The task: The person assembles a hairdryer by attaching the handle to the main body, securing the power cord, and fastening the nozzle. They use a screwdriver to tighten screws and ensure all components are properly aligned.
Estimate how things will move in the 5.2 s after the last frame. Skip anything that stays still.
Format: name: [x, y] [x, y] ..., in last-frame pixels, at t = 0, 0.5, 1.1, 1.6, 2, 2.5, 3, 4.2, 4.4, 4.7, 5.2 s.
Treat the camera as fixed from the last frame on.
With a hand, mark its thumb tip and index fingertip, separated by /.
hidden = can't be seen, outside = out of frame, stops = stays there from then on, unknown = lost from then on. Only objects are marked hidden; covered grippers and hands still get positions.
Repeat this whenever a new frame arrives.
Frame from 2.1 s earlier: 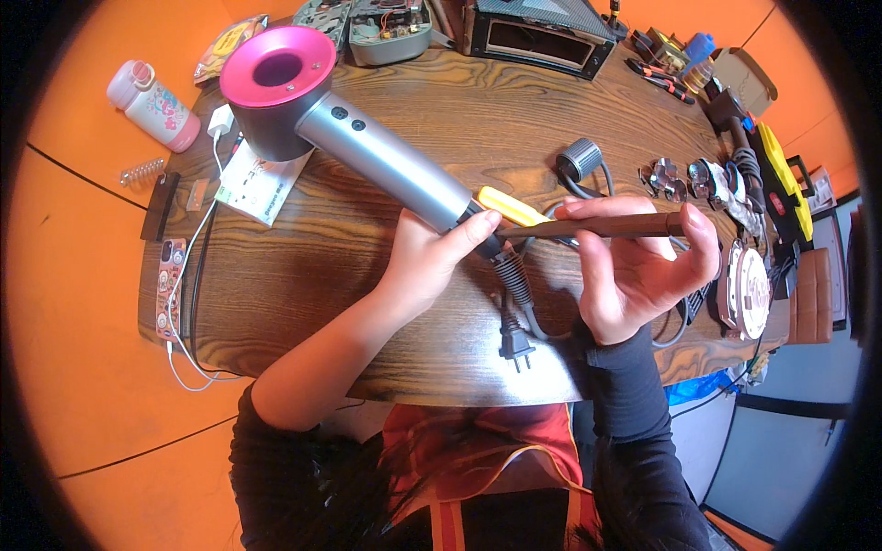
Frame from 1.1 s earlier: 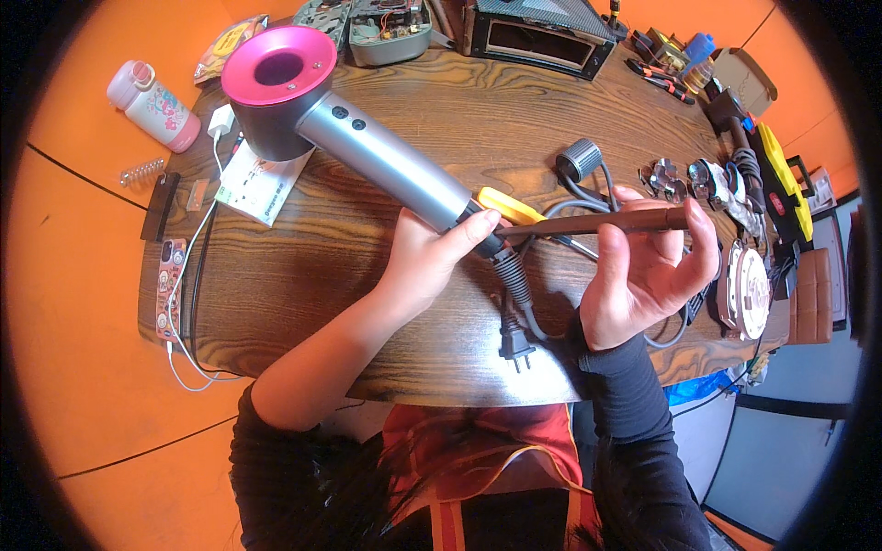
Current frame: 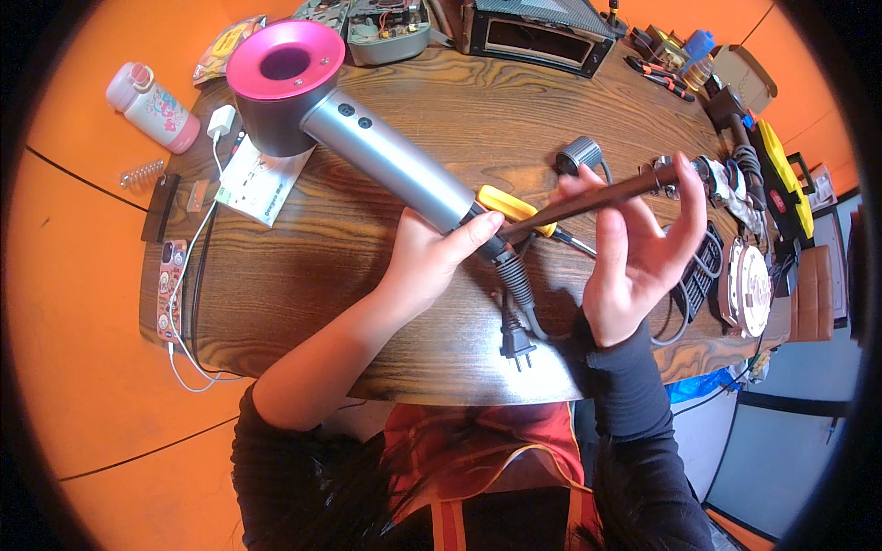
slim dark precision screwdriver: [595, 200] [591, 205] [580, 193] [577, 195] [595, 212] [572, 197] [588, 211] [569, 200] [575, 218] [579, 208] [565, 192]
left hand: [492, 216]/[488, 214] [491, 216]/[485, 212] [486, 221]/[480, 212] [476, 209]/[477, 210] [477, 209]/[479, 209] [479, 213]/[479, 212] [479, 219]/[471, 206] [467, 214]/[464, 211] [472, 219]/[468, 212] [473, 224]/[465, 211] [471, 212]/[471, 190]
right hand: [580, 214]/[667, 149] [570, 227]/[656, 168] [538, 227]/[632, 149] [553, 223]/[633, 159] [556, 224]/[662, 178] [525, 232]/[632, 154] [533, 227]/[642, 160] [513, 234]/[621, 155] [517, 236]/[627, 171] [523, 236]/[636, 160] [517, 226]/[629, 146]

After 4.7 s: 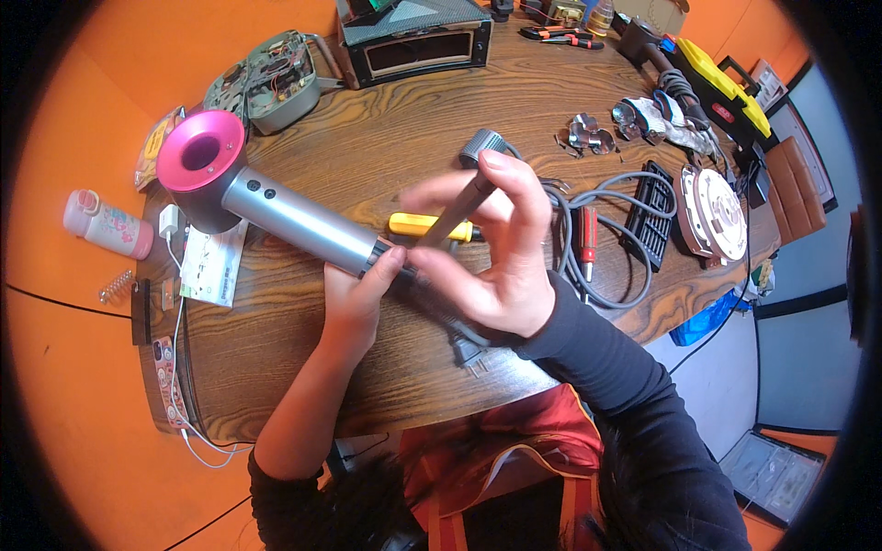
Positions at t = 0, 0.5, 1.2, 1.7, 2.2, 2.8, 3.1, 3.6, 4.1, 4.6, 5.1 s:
silver and pink hair dryer: [270, 205] [264, 213] [250, 208] [254, 202] [248, 171] [308, 122] [309, 120] [335, 134] [313, 128] [327, 126] [282, 146]
slim dark precision screwdriver: [455, 215] [441, 203] [453, 202] [464, 208] [446, 210] [426, 255] [426, 251] [420, 255] [411, 257] [416, 261] [475, 166]
left hand: [394, 254]/[387, 243] [389, 243]/[388, 221] [381, 237]/[374, 234] [389, 239]/[381, 238] [362, 225]/[356, 229] [361, 212]/[353, 208] [320, 204]/[349, 195] [342, 197]/[364, 203] [325, 198]/[349, 199] [333, 199]/[356, 204] [319, 196]/[339, 208]
right hand: [424, 256]/[481, 148] [417, 248]/[482, 134] [433, 241]/[476, 152] [439, 242]/[500, 155] [463, 215]/[480, 180] [434, 271]/[439, 255] [430, 266]/[449, 267] [446, 268]/[410, 250] [424, 263]/[389, 242] [422, 272]/[404, 252] [483, 179]/[471, 164]

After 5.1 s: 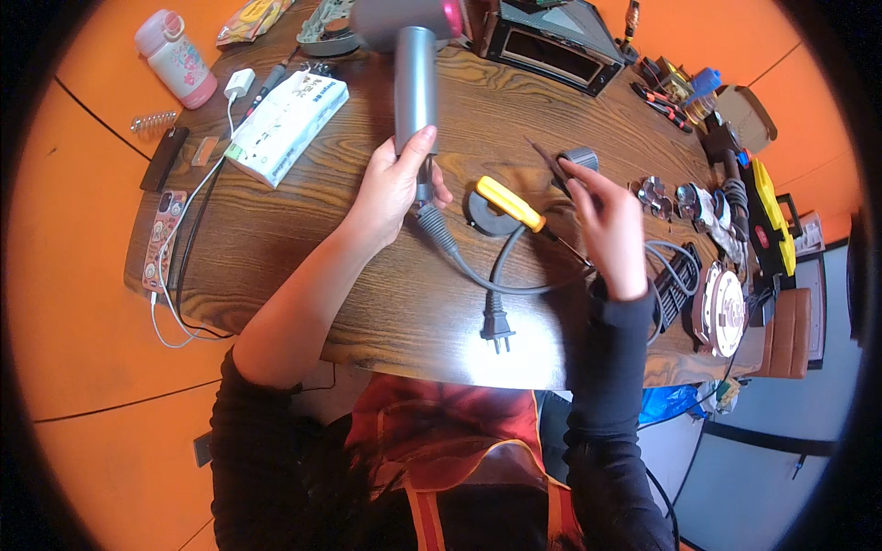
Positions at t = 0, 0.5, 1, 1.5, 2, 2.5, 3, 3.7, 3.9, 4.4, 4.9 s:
silver and pink hair dryer: [415, 66] [438, 69] [462, 82] [457, 84] [440, 79] [427, 74] [430, 73] [443, 88] [444, 89] [460, 95] [437, 100]
slim dark precision screwdriver: [560, 174] [532, 216] stops
yellow-handled screwdriver: [526, 215] [526, 215] [527, 190] [607, 180] [625, 216] stops
dark curved nozzle piece: [482, 215] [482, 215] [482, 215] [482, 215] [487, 215] [501, 204] [647, 158] [479, 177] [475, 172] [467, 167] [483, 172]
left hand: [428, 126]/[432, 147] [440, 130]/[446, 160] [454, 146]/[457, 173] [454, 142]/[457, 171] [447, 132]/[450, 163] [438, 124]/[443, 152] [439, 128]/[444, 158] [407, 130]/[417, 165] [394, 130]/[406, 164] [395, 138]/[409, 162] [405, 161]/[385, 178]
right hand: [569, 187]/[562, 170] [537, 197]/[544, 179] [528, 193]/[535, 201] [600, 182]/[616, 183] [498, 234]/[510, 209] [506, 225]/[517, 204] [666, 167]/[640, 161] [508, 181]/[488, 181] [504, 181]/[486, 176] [497, 176]/[480, 178] [509, 174]/[488, 180]

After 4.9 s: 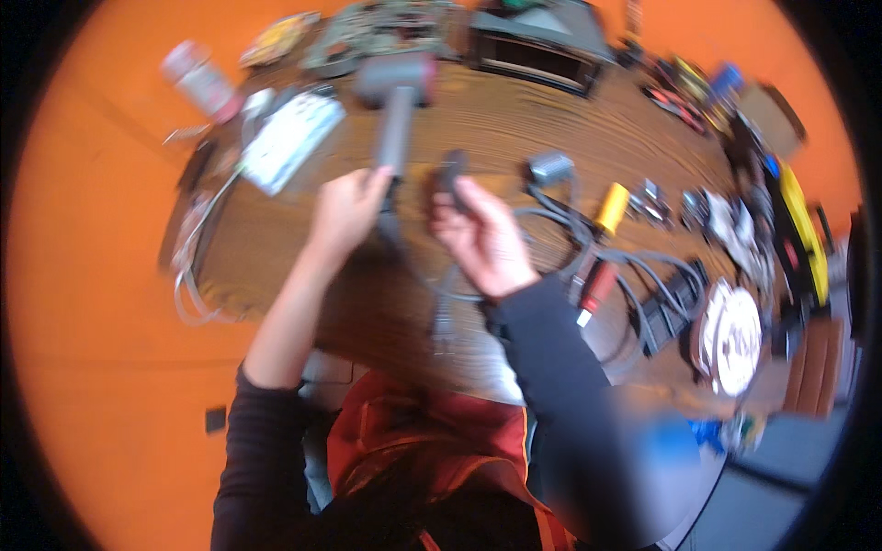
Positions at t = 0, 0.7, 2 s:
white tissue pack: [291, 141] [269, 126] [254, 218]
left hand: [385, 172]/[374, 188] [262, 144]/[235, 132] [405, 198]/[398, 172]
right hand: [467, 181]/[450, 187] [483, 175]/[468, 179] [455, 194]/[453, 187]

